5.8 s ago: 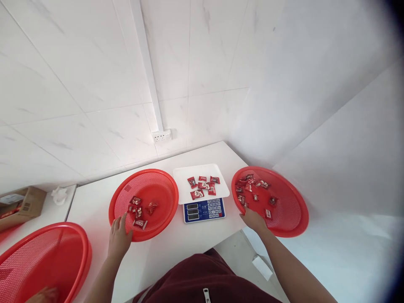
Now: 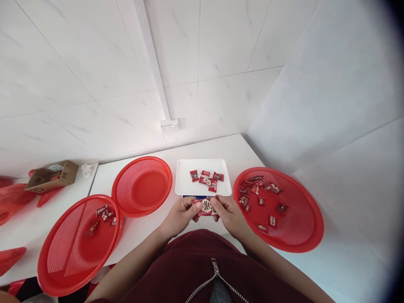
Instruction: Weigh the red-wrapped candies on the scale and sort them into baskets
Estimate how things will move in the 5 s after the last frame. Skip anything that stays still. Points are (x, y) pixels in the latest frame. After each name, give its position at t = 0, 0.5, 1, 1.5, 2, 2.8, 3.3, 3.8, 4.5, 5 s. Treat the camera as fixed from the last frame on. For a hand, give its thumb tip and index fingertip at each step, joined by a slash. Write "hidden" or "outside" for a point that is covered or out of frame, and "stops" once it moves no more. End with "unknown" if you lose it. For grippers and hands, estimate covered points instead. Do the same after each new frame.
red-wrapped candy: (206, 206) (188, 198) (159, 192) stops
red-wrapped candy: (213, 185) (213, 185) (213, 185) (213, 183) (204, 198) (210, 201) (210, 197) (213, 196) (207, 204) (171, 189)
left hand: (202, 203)/(199, 216) (182, 194)/(185, 201) (169, 193)/(174, 193) (185, 197)/(187, 198) (201, 191)/(199, 204) (201, 188)/(197, 204) (201, 188)/(197, 203) (205, 191)/(210, 205) (206, 202)/(207, 207) (170, 194)/(171, 193)
right hand: (211, 198)/(210, 211) (205, 201)/(205, 209) (208, 195)/(208, 187) (213, 190)/(209, 190) (212, 199)/(210, 197) (213, 200)/(217, 216) (213, 199)/(215, 207) (223, 199)/(214, 196) (210, 196)/(216, 206) (216, 190)/(214, 192)

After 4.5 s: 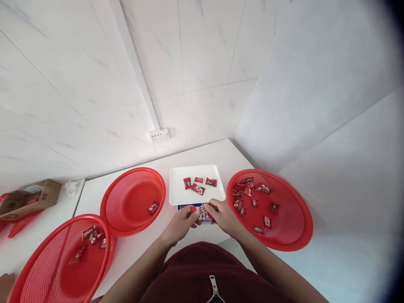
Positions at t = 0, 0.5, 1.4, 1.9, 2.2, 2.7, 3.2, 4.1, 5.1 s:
red-wrapped candy: (201, 213) (164, 201) (140, 202) stops
red-wrapped candy: (211, 182) (211, 182) (202, 200) (200, 201) (200, 202) (202, 207) (177, 198) (142, 216) (142, 216)
red-wrapped candy: (198, 189) (198, 189) (198, 189) (198, 189) (198, 189) (198, 189) (198, 189) (196, 199) (199, 214)
left hand: (201, 211)/(202, 216) (163, 205)/(165, 205) (186, 201)/(190, 204) (195, 197)/(195, 207) (196, 199)/(196, 212) (198, 206)/(201, 219) (172, 196)/(174, 207) (181, 200)/(185, 204) (198, 204)/(203, 220)
right hand: (204, 205)/(211, 214) (210, 197)/(208, 199) (206, 199)/(205, 198) (202, 205)/(202, 214) (201, 204)/(206, 221) (202, 212)/(206, 228) (200, 203)/(199, 210) (203, 204)/(199, 206) (196, 212)/(199, 220)

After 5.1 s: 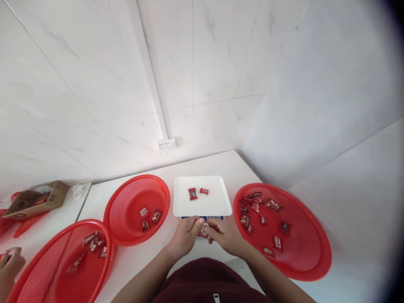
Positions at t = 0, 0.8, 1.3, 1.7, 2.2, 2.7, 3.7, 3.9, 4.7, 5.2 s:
red-wrapped candy: (206, 229) (199, 232) (202, 228) (158, 202) (153, 209) stops
red-wrapped candy: (193, 194) (193, 194) (193, 194) (193, 194) (193, 194) (196, 197) (207, 218) (211, 218) (215, 225) (190, 218)
left hand: (204, 219)/(209, 236) (198, 220)/(194, 228) (201, 223)/(197, 225) (157, 210)/(155, 206) (199, 206)/(198, 193) (197, 201)/(198, 196) (198, 213)/(198, 218) (197, 210)/(198, 218) (212, 224)/(212, 226) (185, 214)/(185, 230)
right hand: (203, 227)/(204, 236) (200, 229)/(205, 239) (204, 225)/(206, 235) (202, 230)/(204, 237) (207, 238)/(207, 240) (215, 237)/(213, 237) (214, 216)/(218, 230) (217, 217)/(220, 229) (220, 212)/(223, 226) (201, 213)/(203, 224)

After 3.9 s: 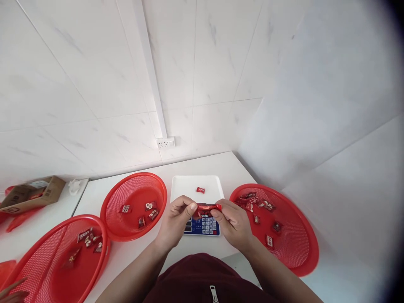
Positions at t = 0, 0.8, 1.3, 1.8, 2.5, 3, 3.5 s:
red-wrapped candy: (207, 208) (210, 214) (186, 212) (135, 211) stops
small red-wrapped candy: (201, 190) (201, 190) (201, 190) (199, 189) (203, 215) (210, 227) (211, 225)
left hand: (194, 203)/(195, 211) (207, 217)/(207, 219) (182, 209)/(182, 224) (159, 211)/(163, 214) (199, 209)/(198, 222) (204, 219)/(204, 235) (197, 226)/(209, 218)
right hand: (212, 210)/(215, 222) (215, 206)/(218, 220) (197, 210)/(198, 220) (201, 199)/(197, 193) (205, 218)/(202, 208) (216, 220)/(218, 238) (221, 234)/(210, 219)

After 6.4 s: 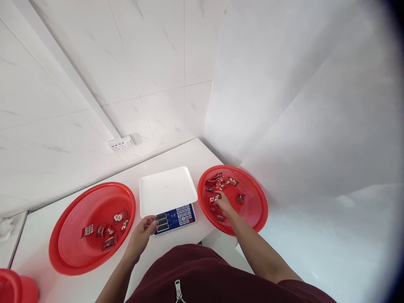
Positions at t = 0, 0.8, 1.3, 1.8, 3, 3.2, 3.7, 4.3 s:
red-wrapped candy: (215, 199) (184, 204) (172, 196) stops
small red-wrapped candy: hidden (165, 216) (172, 223) (181, 191) stops
red-wrapped candy: hidden hidden hidden hidden (218, 185) (213, 190) (210, 193) (215, 196)
left hand: (157, 220)/(157, 218) (162, 219)/(162, 218) (167, 225)/(169, 223) (166, 228)/(166, 225) (169, 225)/(168, 224) (171, 225)/(169, 224) (170, 226)/(169, 225) (168, 230)/(168, 227)
right hand: (215, 202)/(214, 191) (180, 211)/(177, 197) (169, 223)/(171, 225) (184, 202)/(183, 198) (218, 185)/(216, 185) (212, 191)/(211, 190) (208, 201)/(209, 186) (214, 200)/(212, 199)

